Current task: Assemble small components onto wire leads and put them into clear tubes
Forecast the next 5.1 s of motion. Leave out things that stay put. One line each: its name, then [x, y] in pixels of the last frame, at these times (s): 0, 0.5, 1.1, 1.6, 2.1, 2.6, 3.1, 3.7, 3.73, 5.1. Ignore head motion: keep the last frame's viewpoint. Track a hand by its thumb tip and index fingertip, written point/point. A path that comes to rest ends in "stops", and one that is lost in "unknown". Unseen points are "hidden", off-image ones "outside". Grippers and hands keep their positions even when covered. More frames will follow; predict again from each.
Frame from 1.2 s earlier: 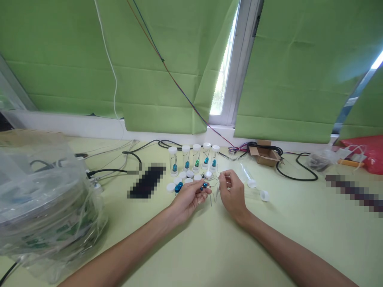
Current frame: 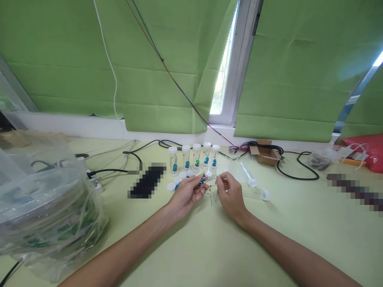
thin metal wire piece: [211, 199] [211, 199] [211, 199] [211, 199] [211, 195] [211, 191] [212, 187] [211, 186] [211, 186] [212, 182]
left hand: [202, 176]/[204, 179] [203, 177]/[205, 180] [204, 177]/[208, 181] [204, 177]/[206, 181] [203, 175]/[205, 180] [203, 177]/[206, 180] [204, 177]/[207, 180] [204, 177]/[207, 182] [205, 177]/[207, 182] [210, 179]/[210, 188]
right hand: [219, 178]/[219, 185] [217, 178]/[215, 184] [217, 181]/[213, 184] [218, 177]/[217, 173] [212, 194]/[210, 194] [211, 194]/[211, 196] [214, 183]/[215, 188] [217, 180]/[216, 184] [217, 180]/[216, 184] [218, 178]/[218, 180]

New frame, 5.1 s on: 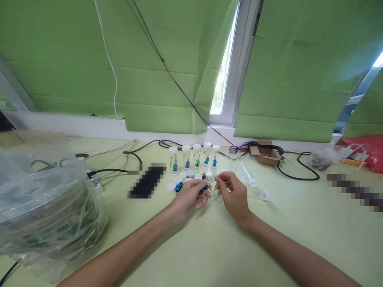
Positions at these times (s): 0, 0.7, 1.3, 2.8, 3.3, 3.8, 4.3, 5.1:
blue bead component with wire leads: [205, 188] [205, 188] [205, 188] [205, 188] [205, 188] [205, 188] [198, 181] [201, 181]
left hand: [210, 180]/[210, 188] [210, 179]/[210, 188] [210, 179]/[210, 188] [211, 180]/[210, 188] [210, 179]/[210, 188] [210, 180]/[210, 188] [203, 173]/[203, 179] [205, 175]/[204, 182]

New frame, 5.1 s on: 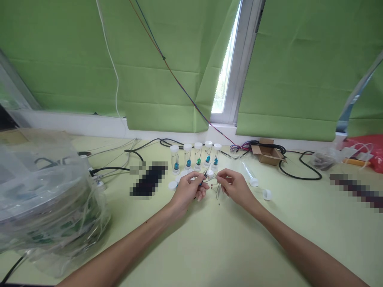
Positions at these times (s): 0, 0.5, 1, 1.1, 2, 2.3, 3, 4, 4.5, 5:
blue bead component with wire leads: [202, 180] [202, 177] [202, 178] [202, 178] [202, 183] [202, 185] [203, 185] [209, 193] stops
left hand: [206, 174]/[205, 181] [210, 176]/[207, 178] [211, 177]/[208, 178] [211, 177]/[208, 179] [208, 175]/[206, 181] [207, 175]/[208, 183] [206, 176]/[209, 185] [213, 185]/[216, 193] stops
right hand: [216, 177]/[217, 181] [215, 185]/[217, 187] [217, 199]/[222, 201] [217, 201]/[224, 202] [220, 202]/[221, 207] [218, 202]/[220, 206] [222, 204]/[218, 206] [213, 183]/[216, 189] [212, 185]/[213, 191] [211, 188]/[212, 193]

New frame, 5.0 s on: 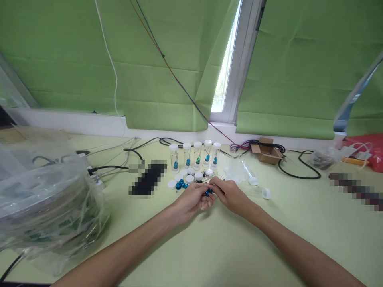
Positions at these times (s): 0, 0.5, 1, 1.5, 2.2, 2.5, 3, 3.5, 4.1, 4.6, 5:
blue bead component with wire leads: [209, 191] [209, 190] [209, 188] [208, 187] [208, 185] [205, 185] stops
left hand: [212, 186]/[215, 192] [212, 184]/[216, 190] [211, 183]/[215, 188] [212, 183]/[215, 186] [211, 181]/[212, 184] stops
right hand: [210, 187]/[211, 192] [212, 184]/[211, 190] [213, 183]/[211, 189] [213, 183]/[210, 188] [219, 175]/[218, 178] [219, 177]/[218, 173] [216, 183]/[216, 176] [217, 182]/[215, 184] stops

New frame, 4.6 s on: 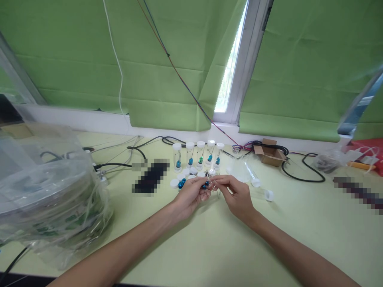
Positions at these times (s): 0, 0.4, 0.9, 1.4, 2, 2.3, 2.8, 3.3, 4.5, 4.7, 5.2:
blue bead component with wire leads: [206, 184] [206, 184] [206, 185] [205, 187] [204, 186] [206, 186] [208, 185] [207, 180] [206, 174] stops
left hand: [212, 180]/[214, 183] [212, 180]/[214, 183] [213, 180]/[213, 183] [212, 179]/[209, 185] [211, 177]/[209, 183] [211, 177]/[211, 184] [211, 177]/[211, 186] [211, 173]/[210, 178] [213, 176]/[210, 174] stops
right hand: [219, 184]/[216, 186] [219, 183]/[215, 185] [220, 184]/[214, 185] [216, 193]/[207, 195] [213, 195]/[204, 195] [218, 188]/[209, 189] [219, 184]/[212, 185] [221, 181]/[215, 182] [222, 176]/[220, 179] stops

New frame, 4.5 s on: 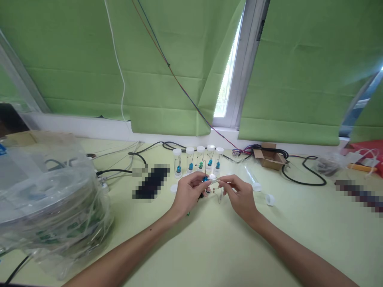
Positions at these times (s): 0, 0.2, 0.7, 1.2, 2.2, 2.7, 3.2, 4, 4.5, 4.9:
left hand: [213, 181]/[210, 179] [212, 181]/[210, 180] [212, 183]/[212, 180] [213, 183]/[212, 181] [214, 184]/[213, 183] [214, 187]/[213, 186] stops

